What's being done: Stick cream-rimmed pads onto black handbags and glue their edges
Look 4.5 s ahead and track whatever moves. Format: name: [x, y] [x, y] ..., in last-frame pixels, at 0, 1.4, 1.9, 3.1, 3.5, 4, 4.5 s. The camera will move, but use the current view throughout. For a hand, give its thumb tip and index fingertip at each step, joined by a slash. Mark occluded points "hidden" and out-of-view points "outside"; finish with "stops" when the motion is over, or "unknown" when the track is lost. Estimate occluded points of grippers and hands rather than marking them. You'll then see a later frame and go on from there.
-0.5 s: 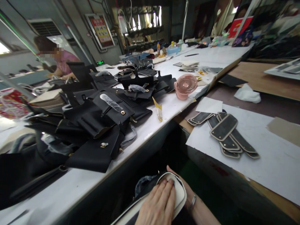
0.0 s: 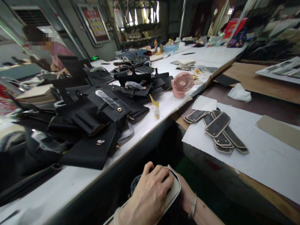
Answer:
black handbag with cream-rimmed pad: [148, 197] [154, 199] [151, 208] [146, 210] [152, 200] [151, 195] [148, 194]
left hand: [170, 187]/[174, 186] [160, 186]/[168, 169] [158, 185]/[166, 168] [134, 202]/[142, 190] [145, 189]/[153, 179] [151, 185]/[157, 174] [153, 185]/[158, 174]
right hand: [167, 164]/[164, 173] [166, 170]/[167, 182] [165, 175]/[168, 181] [143, 178]/[146, 183] [150, 166]/[157, 171] unknown

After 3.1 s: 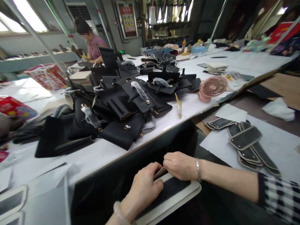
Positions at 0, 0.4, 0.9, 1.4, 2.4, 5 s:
black handbag with cream-rimmed pad: [168, 194] [168, 189] [172, 183] [170, 182] [163, 195] [155, 205]
left hand: [157, 183]/[165, 176] [168, 176]/[176, 170] [172, 175]/[179, 167] [175, 176]/[179, 167] [169, 181]/[175, 174] unknown
right hand: [166, 167]/[168, 172] [166, 160]/[172, 167] unknown

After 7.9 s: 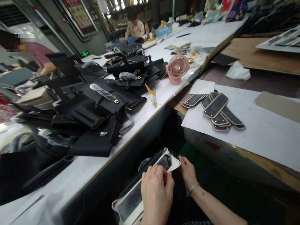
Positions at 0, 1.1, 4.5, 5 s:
black handbag with cream-rimmed pad: [143, 191] [139, 191] [153, 171] [152, 167]
left hand: [164, 173]/[167, 180] [158, 185]/[160, 189] [180, 139]/[181, 167] [175, 143]/[179, 166]
right hand: [177, 156]/[173, 160] [173, 194]/[165, 180] unknown

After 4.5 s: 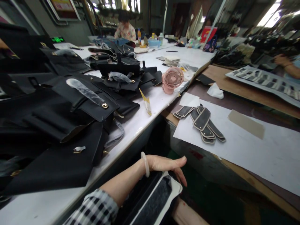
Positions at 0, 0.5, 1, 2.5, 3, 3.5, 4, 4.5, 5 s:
black handbag with cream-rimmed pad: [152, 201] [150, 194] [153, 203] [156, 196] [157, 196] [158, 195] [159, 193] [155, 194] [155, 205]
yellow curved scraper: [146, 103] [146, 103] [159, 109] hidden [201, 200] [190, 198] [186, 200] [185, 201] [206, 211]
left hand: [184, 158]/[184, 190] [180, 163]/[181, 189] [186, 158]/[187, 179] [174, 193]/[188, 182] [179, 190]/[188, 176] [181, 188]/[185, 168] [177, 185]/[185, 162] [178, 178]/[185, 157] [171, 192]/[172, 165]

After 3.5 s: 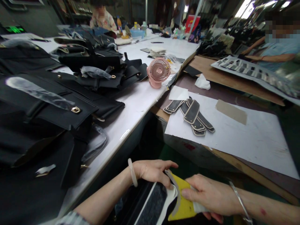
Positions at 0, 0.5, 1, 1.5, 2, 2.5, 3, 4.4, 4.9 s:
black handbag with cream-rimmed pad: [151, 205] [152, 201] [148, 204] [147, 220] [151, 213] [153, 203] [153, 199] [150, 207] [153, 207]
yellow curved scraper: [185, 199] [181, 201] [180, 203] [202, 212] [196, 190] [176, 178] hidden [167, 163] [169, 165]
left hand: [174, 194]/[178, 166] [171, 190]/[178, 160] [172, 182]/[177, 155] [165, 201]/[164, 167] [158, 180]/[162, 168] [155, 176]/[160, 166] [158, 175]/[165, 169] [152, 179]/[150, 159] [155, 178]/[158, 161]
right hand: [184, 192]/[190, 203] [181, 195]/[186, 210] [173, 190]/[180, 210] [189, 195]/[194, 217] [187, 181]/[175, 180] [167, 167]/[158, 176] unknown

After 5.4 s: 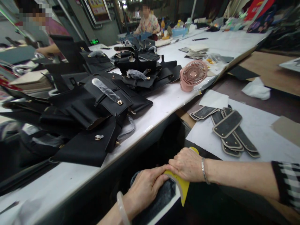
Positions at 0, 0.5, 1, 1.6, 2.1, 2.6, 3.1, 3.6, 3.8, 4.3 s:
black handbag with cream-rimmed pad: [158, 201] [148, 211] [150, 205] [142, 214] [146, 212] outside outside outside outside outside
yellow curved scraper: [184, 176] [188, 189] [177, 164] [167, 163] [170, 165] [127, 209] outside outside outside [106, 218]
left hand: [167, 176]/[174, 168] [166, 177]/[171, 171] [167, 177]/[173, 174] [160, 178]/[169, 178] outside/[108, 213] outside/[104, 223] outside/[100, 219] outside outside outside
right hand: [166, 166]/[176, 167] [173, 173]/[184, 180] [169, 165]/[166, 162] [161, 173]/[164, 174] [163, 174]/[162, 166] [111, 203]/[129, 193] outside/[93, 215] outside/[89, 221] outside/[92, 220] outside/[103, 214]

